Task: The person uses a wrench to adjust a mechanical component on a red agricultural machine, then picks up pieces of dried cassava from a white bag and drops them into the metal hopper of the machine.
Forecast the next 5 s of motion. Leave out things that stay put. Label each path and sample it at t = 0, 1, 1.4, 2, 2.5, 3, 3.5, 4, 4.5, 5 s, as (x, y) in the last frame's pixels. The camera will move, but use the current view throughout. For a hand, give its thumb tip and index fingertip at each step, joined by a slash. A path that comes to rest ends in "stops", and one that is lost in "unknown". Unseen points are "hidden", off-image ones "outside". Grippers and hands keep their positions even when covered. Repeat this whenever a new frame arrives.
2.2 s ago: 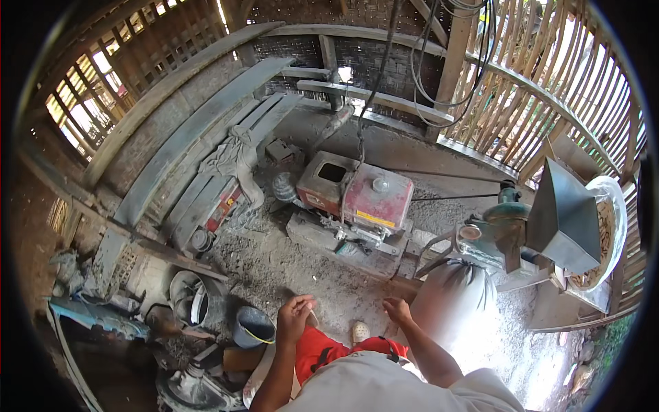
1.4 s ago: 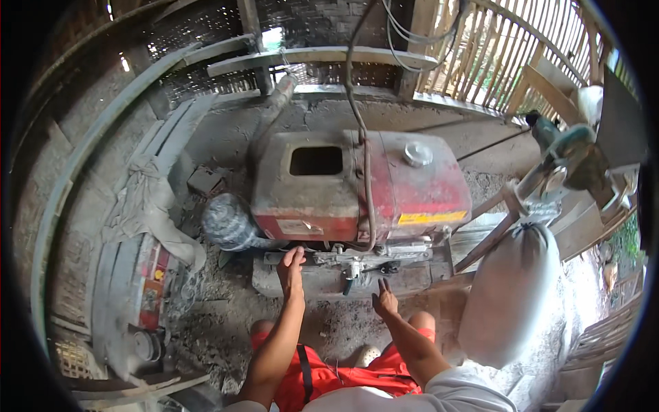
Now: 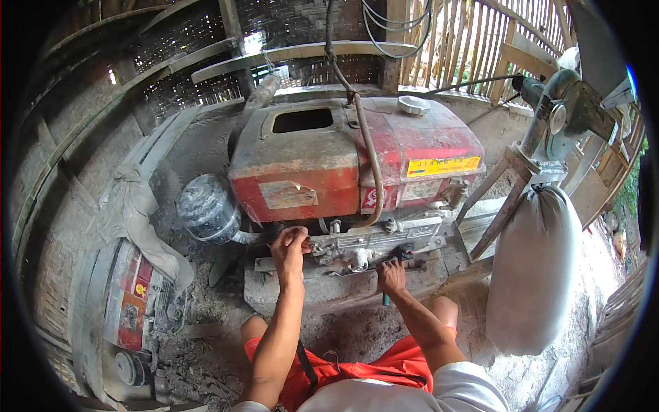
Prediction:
silver ring wrench: hidden (330, 322) (356, 326) (351, 297) (353, 279) (355, 261) (359, 259) (313, 272) (360, 260) (334, 272)
right hand: (378, 269)/(380, 269) (345, 344)/(337, 342) (353, 336)/(345, 340) (333, 280)/(334, 274) (335, 265)/(340, 269) (329, 249)/(333, 249) (329, 254)/(335, 256) (322, 249)/(312, 253) (326, 250)/(329, 250) (321, 255)/(319, 261)

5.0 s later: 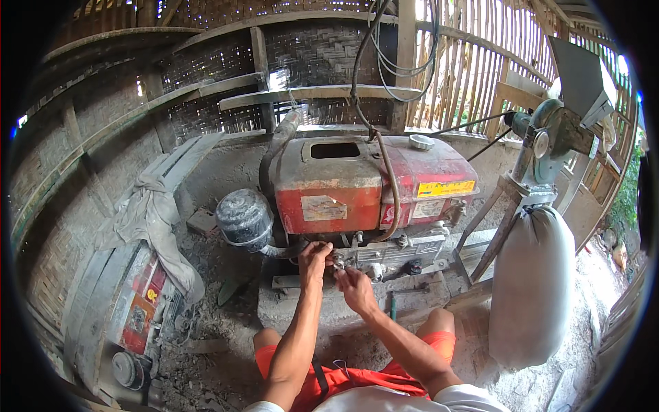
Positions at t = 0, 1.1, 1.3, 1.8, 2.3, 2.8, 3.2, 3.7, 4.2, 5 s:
silver ring wrench: (352, 286) (377, 275) (347, 285) (373, 277) (334, 289) (373, 280) (341, 286) (366, 282) (350, 284) (364, 281)
right hand: (341, 270)/(338, 277) (348, 264)/(353, 269) (335, 268)/(332, 276) (347, 267)/(350, 272) (339, 266)/(329, 269) (347, 267)/(347, 270) (339, 264)/(330, 269) (343, 268)/(346, 273) stops

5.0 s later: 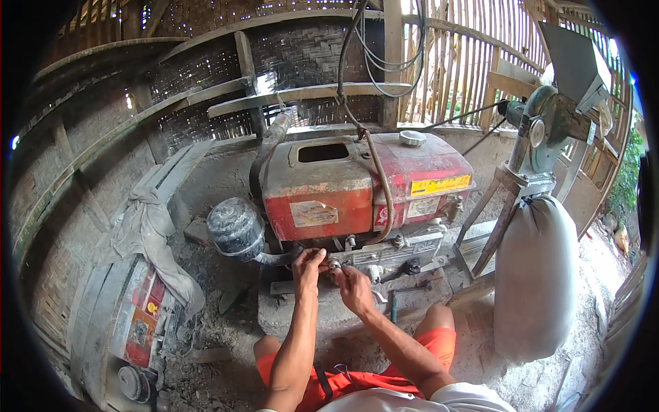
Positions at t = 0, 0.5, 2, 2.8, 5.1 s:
silver ring wrench: (360, 284) (338, 287) (358, 295) hidden hidden
left hand: (322, 250)/(321, 252) (320, 250)/(319, 251) (308, 274)/(306, 273) (523, 142)/(518, 137) (489, 167)/(481, 163)
right hand: (340, 270)/(340, 276) (331, 272)/(327, 280) (367, 297)/(364, 293) (518, 140)/(520, 123) (549, 398)/(546, 402)

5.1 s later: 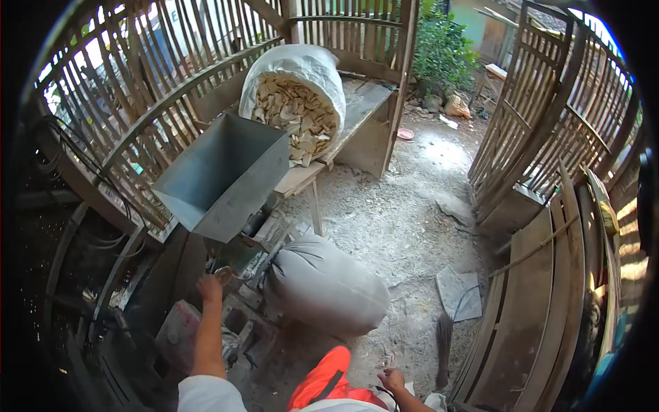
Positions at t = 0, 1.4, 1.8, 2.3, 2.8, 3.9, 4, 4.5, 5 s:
handful of dried cassava pieces: hidden (296, 134) (277, 126) (283, 112) (274, 75) (200, 164) (199, 165) hidden hidden
left hand: (218, 282)/(212, 284) (296, 145)/(276, 152) (271, 136)/(261, 138) (276, 128)/(272, 127) (272, 77)/(267, 71) (196, 193)/(186, 191) (197, 193)/(188, 190) (195, 196)/(186, 184) (292, 132)/(269, 143)
right hand: (375, 376)/(383, 371) (312, 149)/(303, 128) (284, 143)/(279, 117) (282, 125)/(280, 117) (274, 79)/(270, 77) (204, 160)/(190, 153) (203, 161)/(190, 155) (206, 156)/(196, 154) (271, 124)/(263, 95)

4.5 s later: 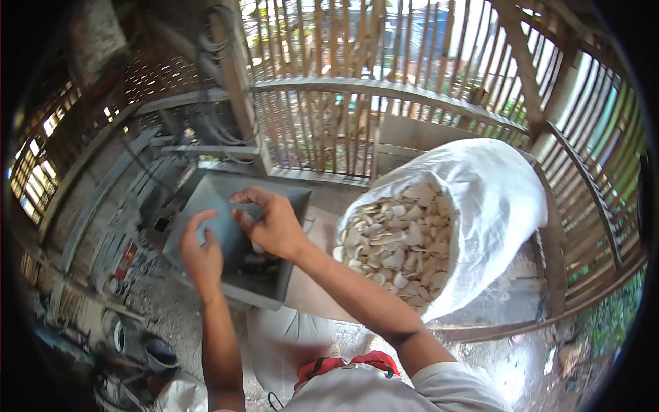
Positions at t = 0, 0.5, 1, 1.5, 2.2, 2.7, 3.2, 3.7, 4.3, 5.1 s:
handful of dried cassava pieces: hidden (395, 243) (397, 235) (398, 227) (410, 219) (412, 206) (400, 180) (227, 173) (224, 197) (219, 204)
left hand: (207, 233)/(210, 217) (393, 264)/(367, 244) (410, 243)/(375, 222) (382, 227)/(386, 225) (405, 223)/(405, 210) (413, 206)/(413, 191) (402, 182)/(398, 160) (219, 163)/(216, 158) (207, 178)/(216, 183) (197, 188)/(203, 202)
right hand: (244, 216)/(243, 202) (397, 229)/(425, 191) (394, 228)/(403, 193) (388, 230)/(399, 205) (402, 228)/(420, 203) (409, 211)/(425, 189) (390, 183)/(409, 154) (228, 173)/(237, 153) (240, 197)/(245, 180) (245, 197)/(245, 182)

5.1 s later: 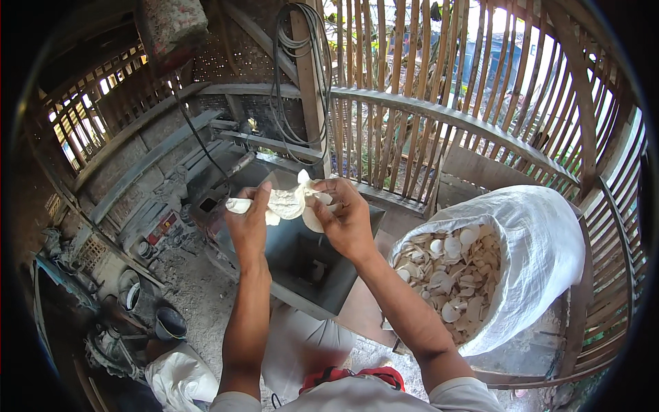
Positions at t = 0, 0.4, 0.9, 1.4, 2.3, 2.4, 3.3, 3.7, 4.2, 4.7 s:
handful of dried cassava pieces: (286, 203) (288, 209) (282, 213) (283, 217) (272, 214) (275, 213) (294, 215) (299, 227) hidden hidden
left hand: (266, 182)/(268, 197) (268, 190)/(267, 198) (273, 191)/(268, 196) (284, 198)/(280, 192) (293, 200)/(283, 208) (290, 202)/(282, 206) (290, 212)/(287, 206) (272, 241)/(266, 221) (261, 238)/(260, 224) (412, 333)/(415, 301)
right hand: (314, 202)/(317, 187) (314, 208)/(324, 187) (311, 214)/(306, 197) (311, 225)/(308, 211) (293, 234)/(291, 218) (292, 234)/(289, 220) (295, 226)/(307, 219) (301, 240)/(308, 226) (411, 270)/(418, 254) (433, 332)/(450, 300)

